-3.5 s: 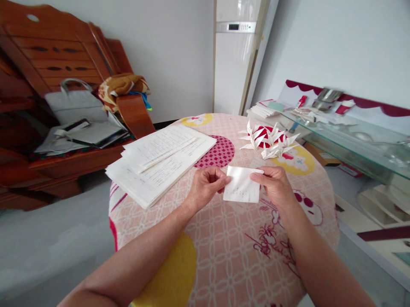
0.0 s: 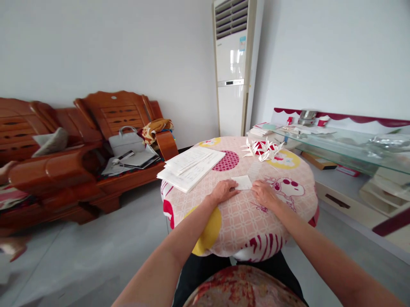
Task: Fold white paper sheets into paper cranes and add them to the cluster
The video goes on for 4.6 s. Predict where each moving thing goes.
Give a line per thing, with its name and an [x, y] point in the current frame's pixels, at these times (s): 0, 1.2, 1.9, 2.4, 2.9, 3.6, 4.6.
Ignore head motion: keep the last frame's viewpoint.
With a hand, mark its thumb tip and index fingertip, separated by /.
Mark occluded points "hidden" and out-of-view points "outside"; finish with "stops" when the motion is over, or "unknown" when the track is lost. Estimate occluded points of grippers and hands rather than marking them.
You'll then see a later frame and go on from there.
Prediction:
right hand: [256, 190]/[253, 195] [243, 170]/[245, 173] [242, 175]/[242, 177] [242, 174]/[240, 174] [241, 185]/[238, 188] stops

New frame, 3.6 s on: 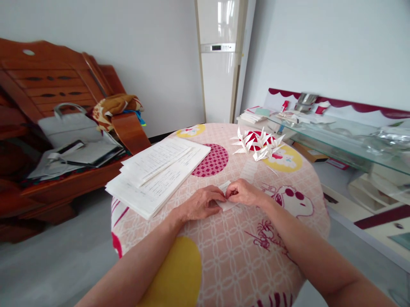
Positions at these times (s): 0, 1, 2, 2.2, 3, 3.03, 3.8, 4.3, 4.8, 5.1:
left hand: [221, 210]/[227, 205] [224, 207]/[225, 205] [222, 203]/[224, 204] [223, 203]/[223, 205] [223, 210]/[227, 204] [223, 210]/[227, 204] [222, 205]/[226, 205] [222, 204]/[223, 208] [221, 203]/[218, 207] [220, 203]/[217, 208]
right hand: [231, 200]/[227, 204] [232, 199]/[228, 203] [232, 199]/[228, 203] [232, 199]/[228, 203] [231, 199]/[229, 203] [231, 200]/[229, 203] [230, 206]/[231, 206] [233, 205]/[229, 208] stops

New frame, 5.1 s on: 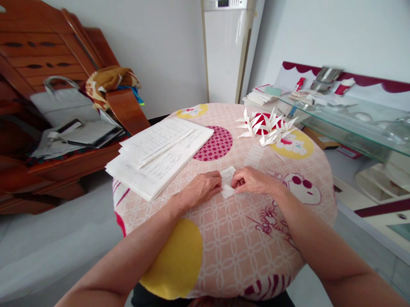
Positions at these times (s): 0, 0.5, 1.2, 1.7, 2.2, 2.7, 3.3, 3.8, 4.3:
left hand: [222, 188]/[219, 192] [221, 185]/[221, 189] [219, 184]/[218, 188] [218, 183]/[216, 188] [218, 182]/[215, 186] [218, 182]/[215, 186] [219, 183]/[220, 182] [225, 188]/[235, 189] [222, 187]/[235, 187]
right hand: [238, 191]/[235, 192] [239, 189]/[239, 190] [242, 185]/[244, 188] [241, 185]/[244, 187] [242, 185]/[244, 187] [242, 185]/[243, 187] [246, 184]/[247, 187] [253, 183]/[254, 184] [247, 183]/[249, 184]

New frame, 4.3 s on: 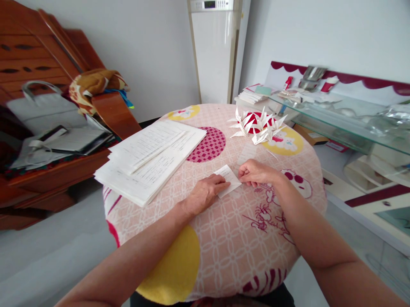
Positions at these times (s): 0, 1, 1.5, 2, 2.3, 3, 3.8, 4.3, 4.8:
small folded white paper: [229, 179] [226, 180] [226, 179] [226, 178] [226, 178] [226, 177] [224, 176] [221, 183] [220, 182]
left hand: [217, 188]/[230, 186] [219, 190]/[227, 190] [218, 191]/[229, 189] [218, 190]/[229, 187] [222, 191]/[232, 188] [223, 191]/[232, 188] [222, 191]/[232, 188] [213, 190]/[217, 195] unknown
right hand: [242, 182]/[243, 183] [237, 185]/[239, 187] [237, 186]/[240, 187] [236, 186]/[238, 187] [239, 187]/[240, 188] [238, 186]/[240, 186] [233, 180]/[233, 180] [225, 185]/[229, 185] [221, 187]/[227, 184]

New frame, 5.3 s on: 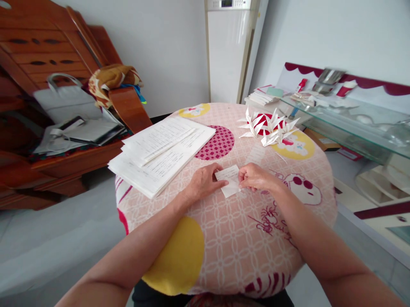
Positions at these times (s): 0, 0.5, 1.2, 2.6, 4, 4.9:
left hand: [224, 182]/[222, 172] [229, 177]/[226, 158] [222, 171]/[220, 155] [228, 177]/[234, 178] [238, 198]/[238, 192] [237, 195]/[238, 190]
right hand: [241, 187]/[242, 185] [237, 167]/[238, 163] [232, 182]/[242, 188] [240, 180]/[238, 179] [241, 182]/[239, 181] [244, 188]/[238, 181]

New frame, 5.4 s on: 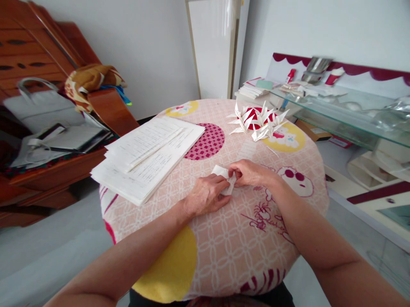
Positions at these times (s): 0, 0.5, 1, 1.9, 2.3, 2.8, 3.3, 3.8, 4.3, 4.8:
left hand: [229, 196]/[228, 190] [230, 195]/[227, 197] [231, 195]/[228, 194] [229, 194]/[228, 191] [229, 193]/[227, 191] [228, 192]/[226, 192] [226, 191]/[226, 194] [224, 180]/[224, 184] [224, 179]/[224, 181] [224, 180]/[223, 181]

